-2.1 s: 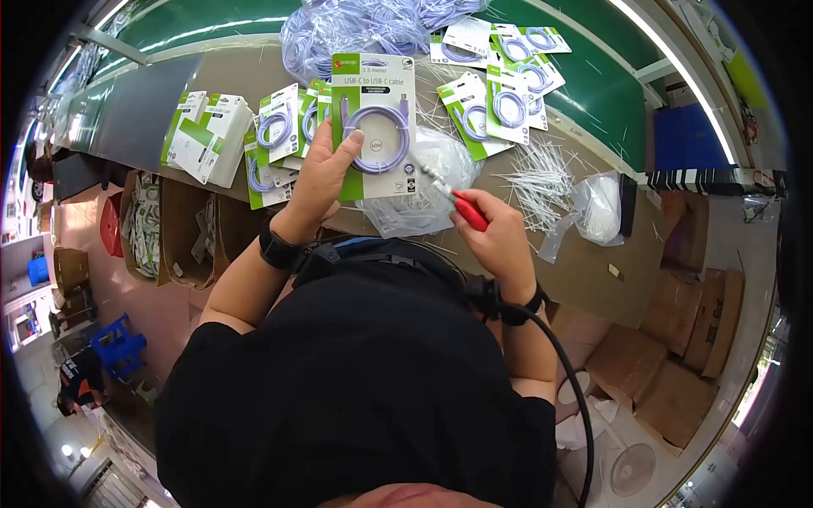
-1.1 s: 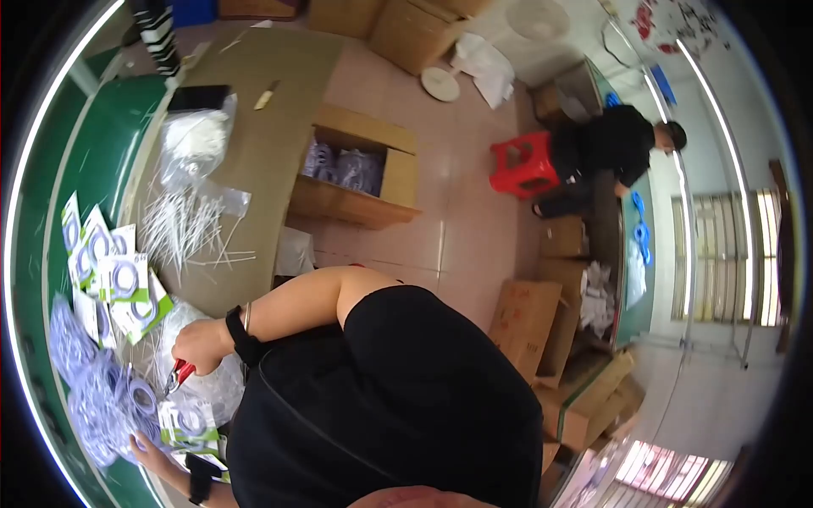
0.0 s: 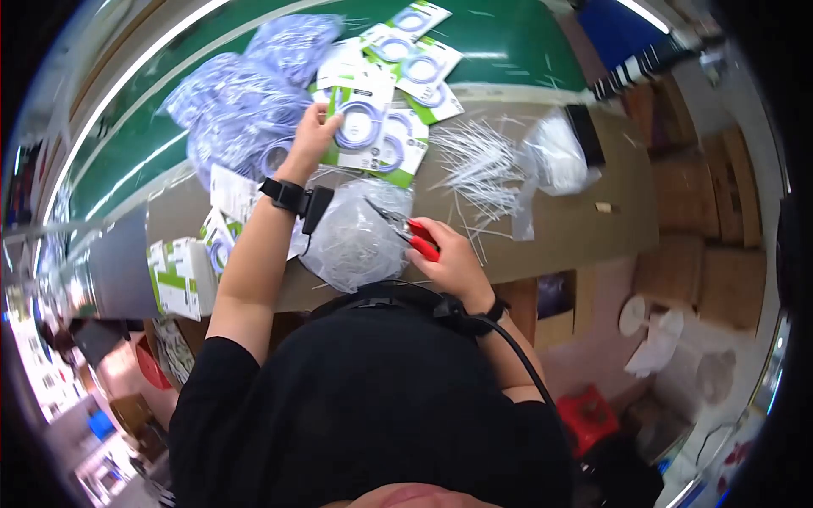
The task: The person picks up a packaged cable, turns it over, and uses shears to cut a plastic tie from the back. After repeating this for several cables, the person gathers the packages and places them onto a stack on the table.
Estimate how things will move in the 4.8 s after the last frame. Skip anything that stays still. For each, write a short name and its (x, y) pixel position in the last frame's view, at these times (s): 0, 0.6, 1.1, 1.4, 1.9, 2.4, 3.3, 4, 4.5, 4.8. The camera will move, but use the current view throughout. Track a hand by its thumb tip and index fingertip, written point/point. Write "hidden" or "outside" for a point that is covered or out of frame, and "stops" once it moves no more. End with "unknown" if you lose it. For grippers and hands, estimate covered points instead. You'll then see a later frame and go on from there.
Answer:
red-handled shears: (406, 230) (378, 267) (364, 274) (367, 271) (341, 266) (339, 267) (344, 282) (366, 209) (314, 263) (357, 214)
purple cable on green-white card: (358, 119) (272, 242) (277, 266) (282, 264) (306, 268) (306, 270) (290, 257) (325, 247) (338, 257) (334, 261)
left hand: (340, 114)/(337, 112) (273, 236)/(321, 228) (262, 258)/(323, 254) (264, 257)/(329, 253) (290, 267)/(339, 267) (288, 268)/(339, 269) (281, 259)/(315, 243) (319, 279)/(307, 240) (336, 284)/(324, 248) (322, 275)/(320, 244)
right hand: (411, 253)/(417, 220) (403, 283)/(398, 245) (394, 285)/(383, 249) (396, 284)/(386, 250) (380, 276)/(359, 238) (376, 279)/(355, 241) (376, 294)/(359, 263) (347, 261)/(364, 231) (347, 264)/(334, 237) (354, 247)/(351, 218)

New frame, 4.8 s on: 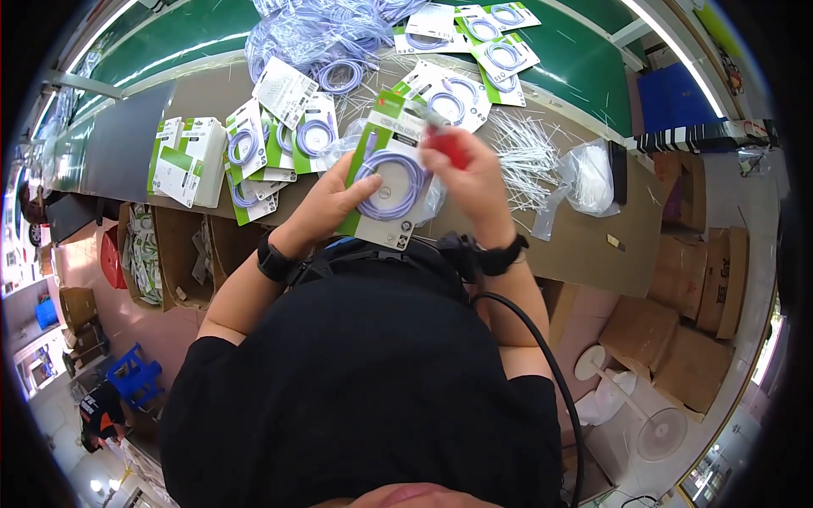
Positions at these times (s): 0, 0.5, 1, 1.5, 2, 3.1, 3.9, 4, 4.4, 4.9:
red-handled shears: (438, 133) (411, 198) (422, 197) (374, 164) (414, 165) (499, 190) (439, 165) (439, 169) (431, 189) (428, 179)
purple cable on green-white card: (393, 170) (351, 131) (356, 133) (371, 128) (266, 122) (244, 157) stops
purple cable on green-white card: (441, 103) (441, 103) (441, 103) (441, 103) (441, 103) (444, 91) (342, 121) (345, 135) (345, 162) (339, 189)
left hand: (380, 176)/(382, 150) (330, 138)/(335, 119) (333, 136)/(338, 120) (357, 146)/(360, 124) (241, 144)/(246, 123) (434, 85)/(447, 71) (339, 102)/(391, 108) (341, 114)/(392, 122) (341, 140)/(396, 153) (328, 160)/(392, 191)
right hand: (423, 161)/(428, 137) (436, 219)/(440, 179) (423, 222)/(428, 186) (394, 187)/(402, 155) (410, 184)/(423, 159) (487, 202)/(495, 189) (455, 193)/(472, 150) (458, 198)/(474, 154) (457, 218)/(464, 175) (452, 202)/(462, 161)

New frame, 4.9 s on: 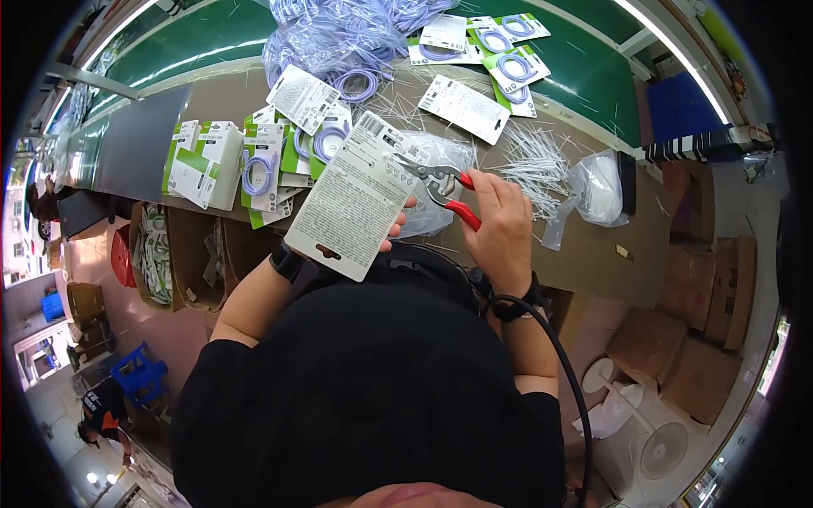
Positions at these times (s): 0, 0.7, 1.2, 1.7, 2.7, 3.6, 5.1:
red-handled shears: (442, 187) (414, 194) (419, 197) (429, 185) (434, 182) (417, 167) (341, 184)
purple cable on green-white card: (356, 194) (368, 200) (368, 195) (352, 181) (374, 171) (381, 195) (344, 121)
left hand: (345, 166)/(407, 198) (355, 171)/(407, 192) (356, 171)/(405, 190) (339, 155)/(401, 180) (354, 177)/(360, 153) (374, 189)/(381, 168) (329, 117)/(322, 111)
right hand: (465, 209)/(474, 169) (447, 216)/(445, 171) (435, 221)/(433, 183) (438, 211)/(446, 170) (457, 209)/(462, 169) (429, 182)/(437, 152) (374, 181)/(366, 158)

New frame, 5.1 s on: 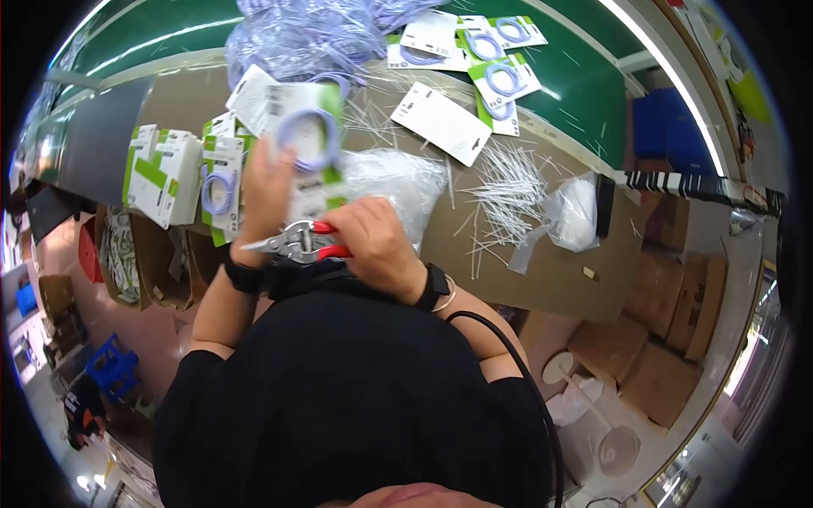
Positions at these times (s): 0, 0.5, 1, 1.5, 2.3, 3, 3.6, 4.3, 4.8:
red-handled shears: (302, 241) (442, 102) (486, 104) (418, 229) (429, 223) (397, 239) (433, 232) (441, 208) (377, 247)
purple cable on green-white card: (307, 146) (240, 155) stops
purple cable on green-white card: (441, 123) (433, 118) (422, 114) (316, 203) (334, 232) (342, 241) (344, 235) (359, 197) (311, 168)
left hand: (290, 150)/(282, 139) (238, 154)/(227, 137) (369, 164)/(381, 132) (296, 201)/(314, 187) (311, 237)/(330, 204) (325, 244)/(343, 215) (326, 251)/(343, 216) (327, 211)/(340, 180) (303, 210)/(296, 175)
right hand: (338, 234)/(330, 214) (445, 122)/(459, 105) (450, 127)/(455, 112) (438, 251)/(447, 211) (446, 251)/(456, 213) (428, 254)/(428, 216) (407, 252)/(417, 216) (405, 240)/(424, 202) (400, 266)/(405, 231)

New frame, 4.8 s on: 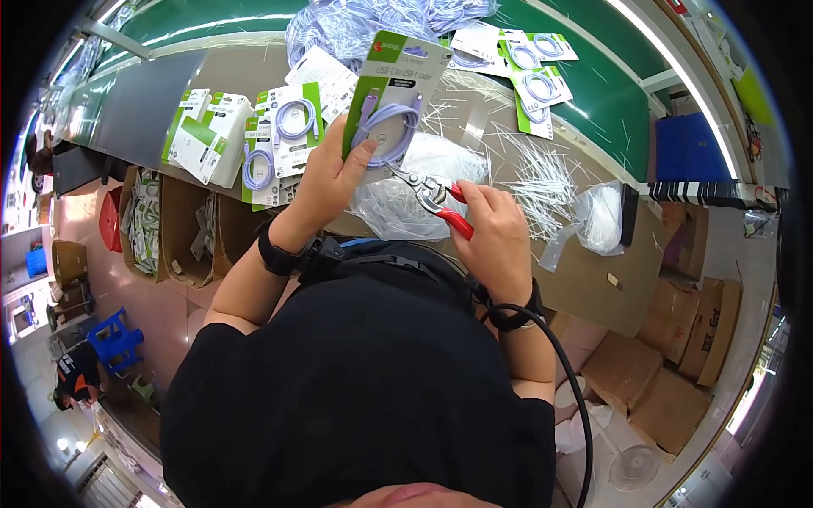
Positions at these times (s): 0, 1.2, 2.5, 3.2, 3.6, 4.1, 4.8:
red-handled shears: (434, 198) (470, 142) (423, 174) (518, 192) (498, 193) (500, 199) (523, 208)
purple cable on green-white card: (390, 108) (403, 128) (314, 114) (332, 130) stops
purple cable on green-white card: (541, 88) (541, 88) (541, 88) (541, 88) (507, 67) (493, 63) (469, 130)
left hand: (374, 146)/(370, 119) (380, 152)/(388, 130) (299, 110)/(292, 101) (499, 53)/(496, 48) (490, 59)/(483, 50) (466, 59)/(466, 54) (443, 125)/(435, 113)
right hand: (453, 220)/(463, 184) (453, 159)/(471, 146) (431, 193)/(439, 188) (504, 193)/(520, 186) (490, 207)/(510, 201) (489, 205)/(507, 198) (504, 213)/(527, 198)

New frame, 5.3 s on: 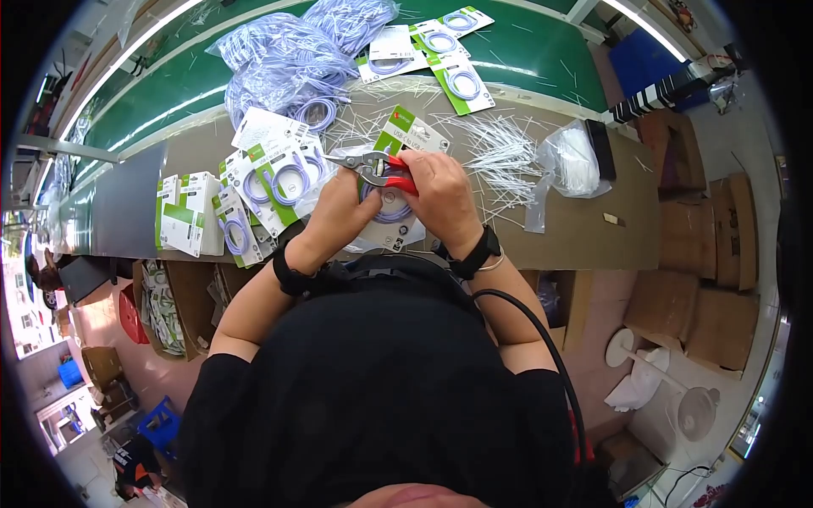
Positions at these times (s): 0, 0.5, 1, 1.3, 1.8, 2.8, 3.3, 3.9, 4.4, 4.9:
red-handled shears: (379, 170) (406, 169) (406, 183) (395, 171) (461, 129) (440, 155) (426, 159) (440, 163) (462, 148) (449, 159)
purple cable on green-white card: (399, 182) (393, 196) (391, 205) (392, 181) (380, 156) (386, 201) (379, 213) (387, 207) (397, 168) (372, 173)
left hand: (376, 193)/(366, 161) (373, 198)/(369, 181) (373, 204)/(369, 187) (370, 189)/(360, 170) (359, 175)/(346, 156) (364, 186)/(370, 162) (363, 218)/(384, 203) (371, 212)/(379, 195) (369, 190)/(361, 174) (351, 190)/(345, 176)
right hand: (398, 186)/(403, 155) (412, 186)/(410, 162) (403, 192)/(403, 169) (407, 180)/(413, 155) (431, 151)/(435, 138) (411, 176)/(411, 167) (401, 185)/(402, 174) (411, 181)/(414, 172) (425, 159)/(437, 150) (411, 168)/(442, 138)

